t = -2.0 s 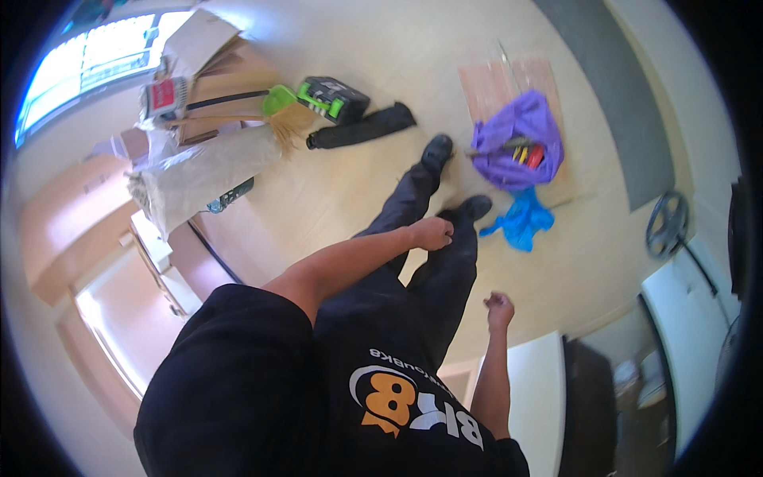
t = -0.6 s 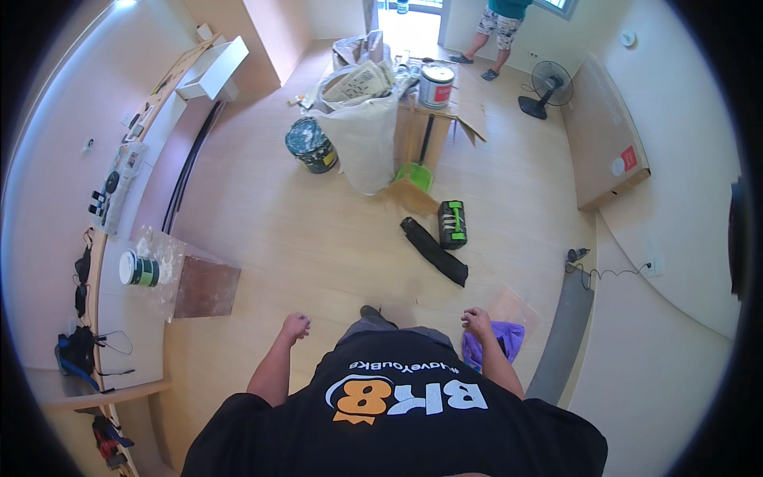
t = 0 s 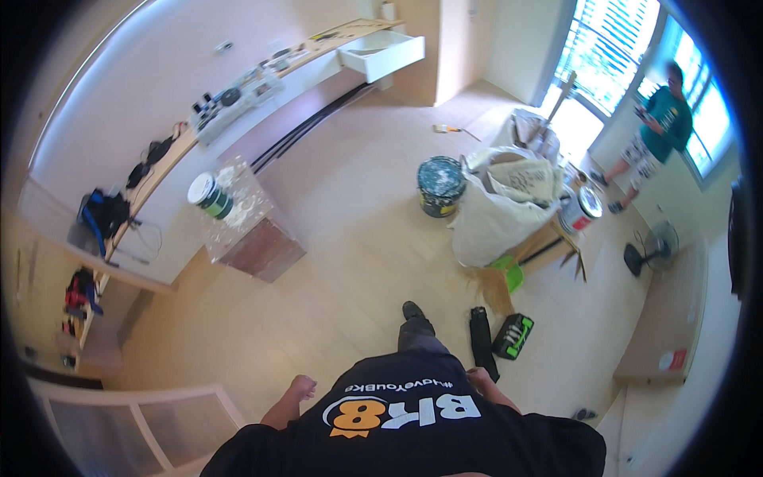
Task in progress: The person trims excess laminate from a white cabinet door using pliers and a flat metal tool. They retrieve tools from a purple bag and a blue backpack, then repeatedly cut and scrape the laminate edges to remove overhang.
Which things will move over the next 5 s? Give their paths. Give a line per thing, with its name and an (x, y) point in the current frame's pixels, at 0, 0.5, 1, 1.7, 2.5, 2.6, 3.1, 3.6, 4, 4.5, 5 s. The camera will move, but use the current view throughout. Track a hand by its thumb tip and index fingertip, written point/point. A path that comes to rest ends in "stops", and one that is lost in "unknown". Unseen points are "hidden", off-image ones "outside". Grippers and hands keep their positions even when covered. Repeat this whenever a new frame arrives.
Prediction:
left hand: (319, 381)/(317, 384) (342, 360)/(344, 362) (365, 394)/(364, 396) (259, 320)/(261, 322) (216, 362)/(221, 364) (219, 362)/(223, 365) (131, 299)/(127, 295) (91, 211)/(85, 204) (99, 222)/(98, 219) (107, 212)/(110, 213) unknown
right hand: (464, 374)/(463, 374) (453, 256)/(452, 257) (426, 273)/(423, 274) (329, 258)/(329, 260) (158, 241)/(158, 242) (154, 240)/(154, 242) (131, 253)/(133, 255) (114, 216)/(115, 217) (101, 193)/(111, 190) (99, 198)/(99, 192) (98, 198)/(101, 189)

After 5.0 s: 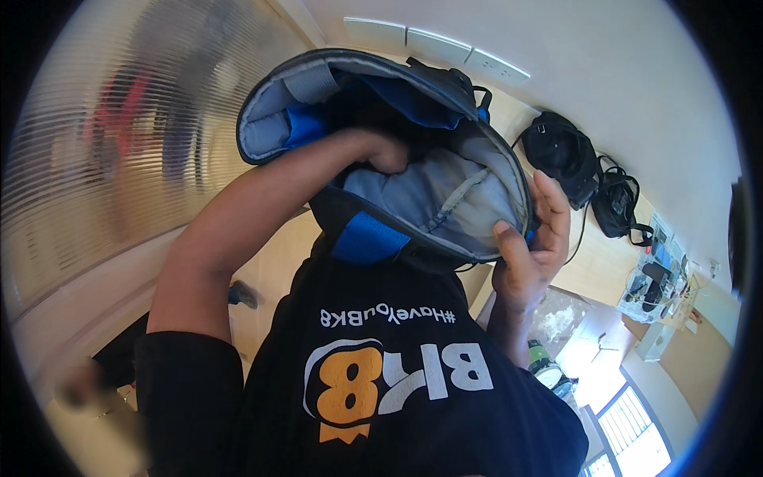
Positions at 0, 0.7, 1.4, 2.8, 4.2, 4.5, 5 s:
black and blue backpack: (399, 167) (403, 170) (401, 158) (356, 137) (362, 162) (365, 174) (361, 112)
right hand: (506, 227)/(537, 174) (504, 246)/(547, 185) (516, 205)/(548, 148) (430, 75)/(437, 79) (402, 183)/(402, 96) (411, 124)/(399, 86) (422, 81)/(414, 39)

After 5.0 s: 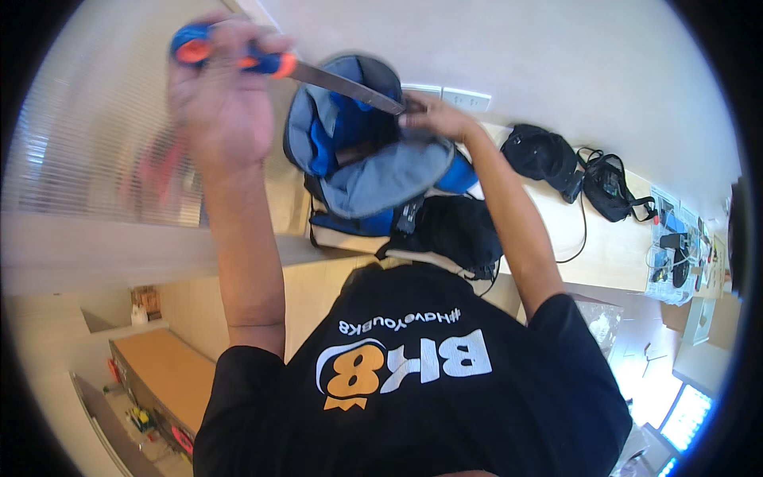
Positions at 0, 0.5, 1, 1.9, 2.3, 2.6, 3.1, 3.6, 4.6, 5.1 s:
black and blue backpack: (364, 155) (403, 204) stops
flat metal file with blue and orange handle: (292, 69) (475, 152) (457, 448) (511, 470) (509, 472) (502, 474) outside (583, 474) (664, 410) (690, 368)
left hand: (225, 31)/(231, 23) (305, 30)/(315, 47) (445, 402)/(448, 398) (504, 454)/(504, 448) (506, 464)/(496, 459) (499, 474)/(493, 471) outside (576, 471)/(578, 469) (657, 409)/(655, 407) (683, 365)/(682, 363)
right hand: (400, 122)/(392, 96) (549, 221)/(541, 169) (491, 448)/(485, 438) (517, 473)/(517, 467) outside/(498, 476) outside outside outside/(580, 476) (667, 402)/(664, 400) (688, 368)/(685, 367)

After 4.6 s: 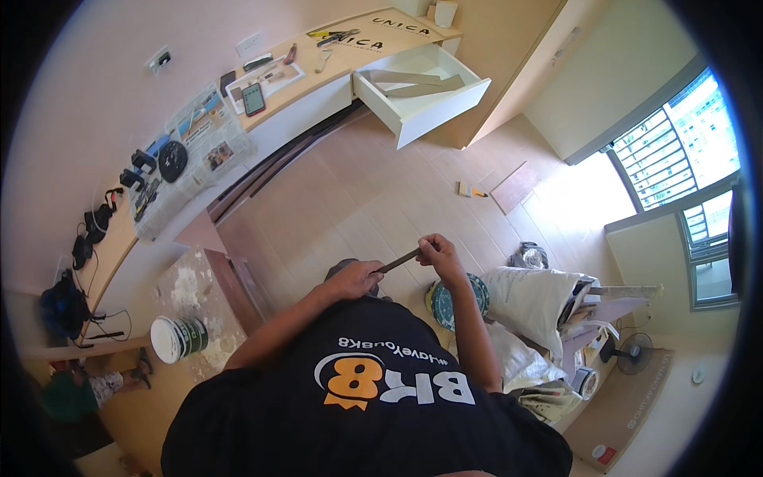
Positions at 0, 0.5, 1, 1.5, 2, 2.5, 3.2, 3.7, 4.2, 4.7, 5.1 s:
flat metal file with blue and orange handle: (387, 267) (388, 159) (366, 117) (320, 74) (330, 45) (343, 48) (358, 43) stops
yellow and black tin snips: (334, 37) (334, 37) (334, 37) (334, 37) (334, 37) (334, 37) (334, 37) (336, 41) (382, 36) (444, 37) (450, 55)
left hand: (381, 276)/(380, 277) (381, 169)/(383, 168) (360, 133)/(364, 132) (315, 90)/(309, 88) (324, 58)/(326, 53) (337, 60)/(337, 57) (356, 53)/(351, 49) (333, 52)/(330, 41) (340, 6)/outside (429, 46)/(440, 47) (445, 61)/(452, 65)
right hand: (421, 240)/(419, 244) (424, 155)/(422, 160) (398, 112)/(396, 115) (394, 80)/(390, 84) (415, 62)/(415, 68) (440, 56)/(440, 60) (454, 73)/(452, 78) (465, 90)/(463, 94) (469, 81)/(465, 83) (454, 47)/(450, 53) (434, 51)/(433, 54)

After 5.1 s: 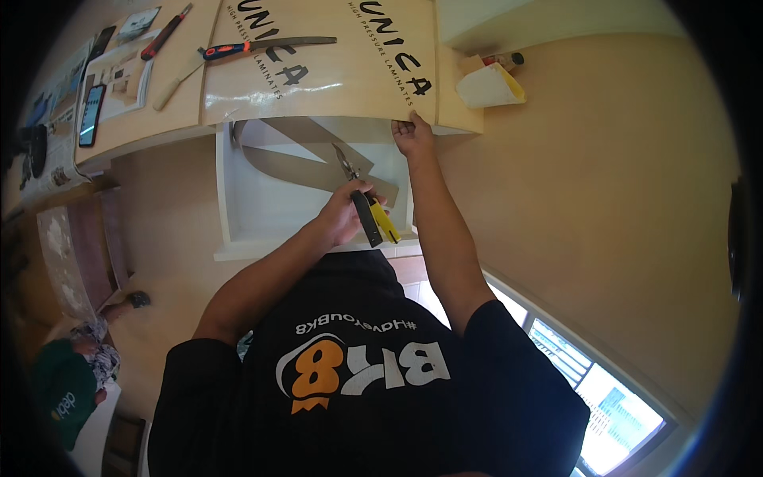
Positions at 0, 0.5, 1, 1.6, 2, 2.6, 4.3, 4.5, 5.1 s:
flat metal file with blue and orange handle: (265, 44) (265, 44) (265, 44) (265, 44) (265, 44) (265, 44) (265, 44) (265, 44) (287, 37)
yellow and black tin snips: (364, 200) (430, 172) (453, 161) (447, 148) (445, 148) (443, 150) (361, 33) stops
left hand: (366, 183)/(374, 193) (436, 162)/(438, 169) (453, 146)/(458, 152) (450, 141)/(454, 145) (447, 141)/(451, 148) (446, 142)/(448, 146) (346, 52)/(341, 25) (358, 48)/(360, 16) (252, 50)/(259, 33)
right hand: (414, 110)/(411, 110) (416, 125)/(410, 131) (442, 126)/(433, 147) (457, 175)/(440, 153) (452, 173)/(437, 153) (453, 177)/(439, 150) (412, 118)/(406, 114) (417, 121)/(414, 115) (416, 122)/(414, 118)

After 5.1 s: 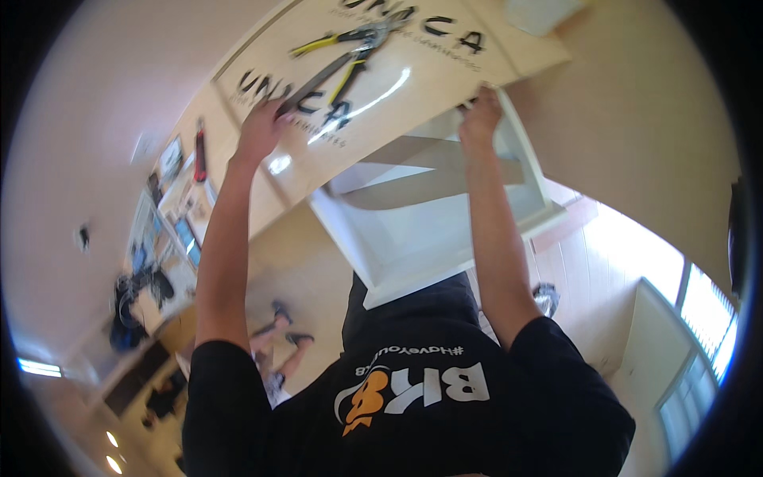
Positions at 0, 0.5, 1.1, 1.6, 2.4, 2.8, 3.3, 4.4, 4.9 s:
flat metal file with blue and orange handle: (296, 99) (275, 142) (291, 95) stops
yellow and black tin snips: (355, 45) (355, 45) (355, 45) (361, 37) (450, 153) (449, 149) (449, 149) (431, 194) (386, 219)
UNICA wood-grain laminate sheet: (364, 89) (361, 71) (367, 74) (373, 80) (358, 80) stops
left hand: (290, 116)/(284, 98) (273, 145)/(270, 138) (358, 78)/(329, 28) (367, 54)/(366, 53) (461, 166)/(459, 162) (458, 161)/(459, 153) (453, 164)/(461, 149) (423, 214)/(447, 191) (369, 248)/(399, 214)

